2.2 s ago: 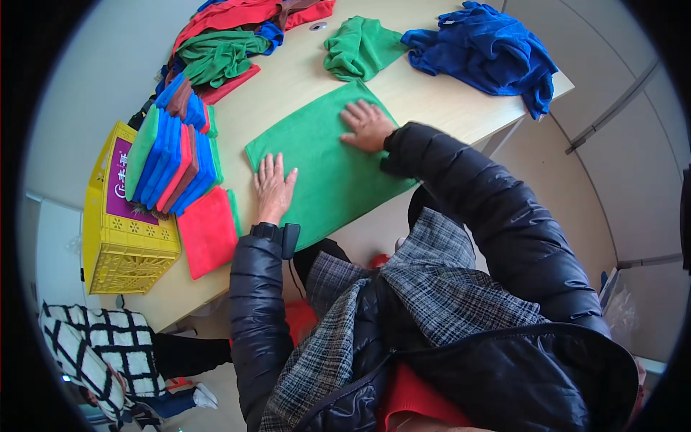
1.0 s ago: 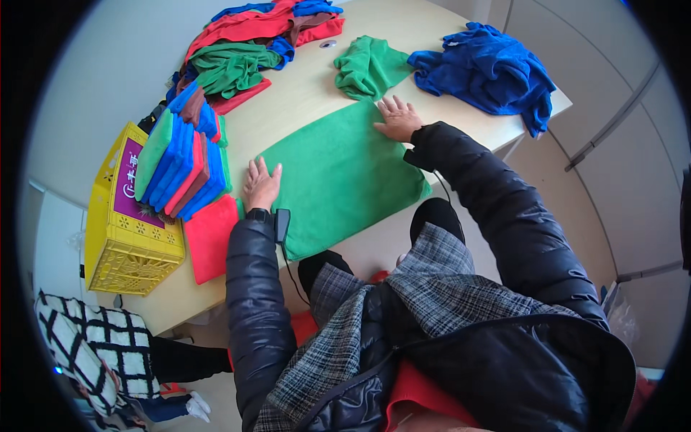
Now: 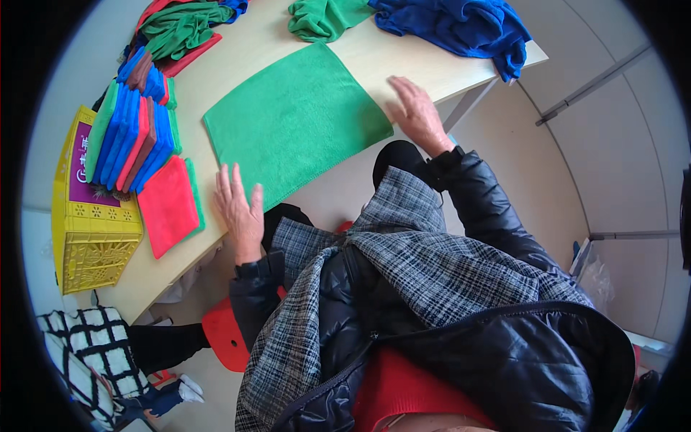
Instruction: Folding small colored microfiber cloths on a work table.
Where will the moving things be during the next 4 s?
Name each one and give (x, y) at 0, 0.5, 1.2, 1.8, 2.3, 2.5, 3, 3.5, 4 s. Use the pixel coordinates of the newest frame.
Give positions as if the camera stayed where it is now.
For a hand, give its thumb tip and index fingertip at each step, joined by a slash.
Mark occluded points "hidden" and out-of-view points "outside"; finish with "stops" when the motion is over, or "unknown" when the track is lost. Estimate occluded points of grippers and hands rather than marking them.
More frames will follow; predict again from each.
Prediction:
green microfiber cloth: (295, 124) (288, 128) (282, 119) (280, 120) (288, 134) stops
left hand: (260, 185)/(236, 165) (255, 216)/(251, 200) (207, 138)/(204, 143) (220, 156)/(202, 150) (224, 176)/(208, 165) (224, 176)/(207, 167) (271, 152)/(262, 134) (251, 155)/(230, 143) (287, 150)/(272, 130)
right hand: (387, 109)/(392, 82) (389, 133)/(369, 118) (329, 63)/(336, 67) (339, 83)/(349, 78) (355, 91)/(365, 93) (358, 91)/(368, 91) (268, 156)/(267, 130) (330, 105)/(331, 81) (298, 144)/(293, 117)

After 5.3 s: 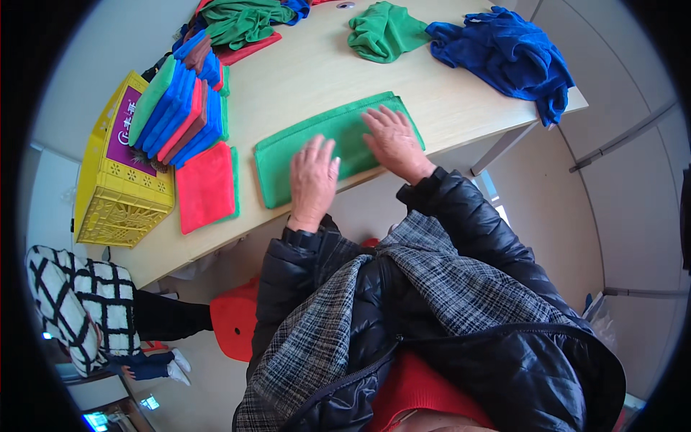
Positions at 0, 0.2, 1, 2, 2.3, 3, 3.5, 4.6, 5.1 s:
left hand: (338, 165)/(332, 147) (318, 161)/(303, 141) (300, 157)/(284, 138) (122, 167)/(103, 86) unknown
right hand: (365, 140)/(364, 117) (342, 156)/(341, 129) (346, 144)/(348, 118) (344, 154)/(339, 133) (345, 160)/(341, 139) stops

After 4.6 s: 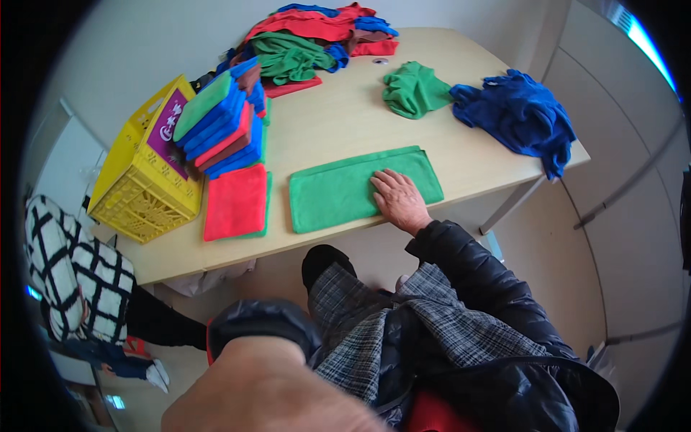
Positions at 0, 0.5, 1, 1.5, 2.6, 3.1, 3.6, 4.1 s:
green microfiber cloth: (364, 189) (364, 189) (367, 186) (363, 185) (357, 182) (387, 179) (389, 181) (379, 182)
right hand: (377, 195)/(376, 178) (375, 197)/(374, 180) (363, 197)/(365, 175) (406, 175)/(409, 156) (344, 202)/(348, 180) (358, 241)/(356, 220) (366, 241)/(360, 217) (367, 238)/(368, 225)

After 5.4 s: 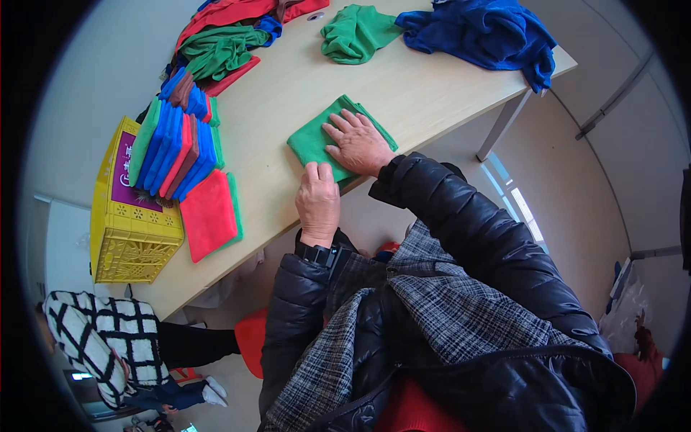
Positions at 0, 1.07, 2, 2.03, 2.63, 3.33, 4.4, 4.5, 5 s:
left hand: (329, 183)/(325, 168) (283, 147)/(290, 141) (338, 161)/(320, 139) (340, 162)/(321, 139) outside outside unknown
right hand: (329, 147)/(328, 124) (332, 149)/(331, 124) (334, 143)/(333, 118) (337, 139)/(336, 114) (376, 131)/(378, 116) (375, 133)/(376, 117) (374, 135)/(375, 119) (374, 136)/(376, 119) (326, 154)/(327, 128)

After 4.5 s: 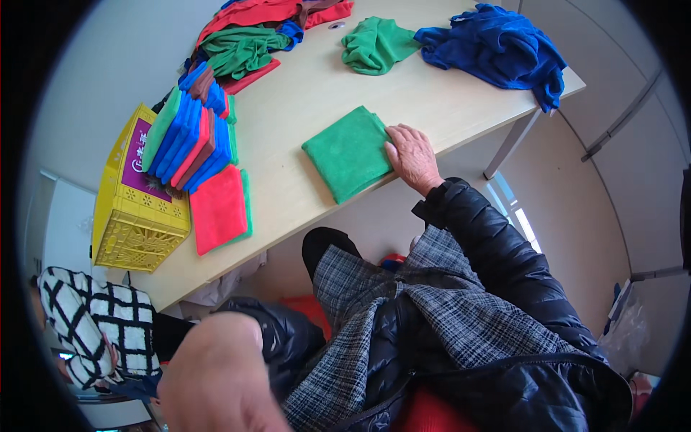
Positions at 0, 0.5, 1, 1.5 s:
left hand: outside (358, 166)/(344, 145) (358, 174)/(342, 151) (356, 195)/(343, 169)
right hand: (394, 144)/(397, 129) (348, 156)/(350, 132) (378, 151)/(377, 129) (342, 174)/(340, 149)

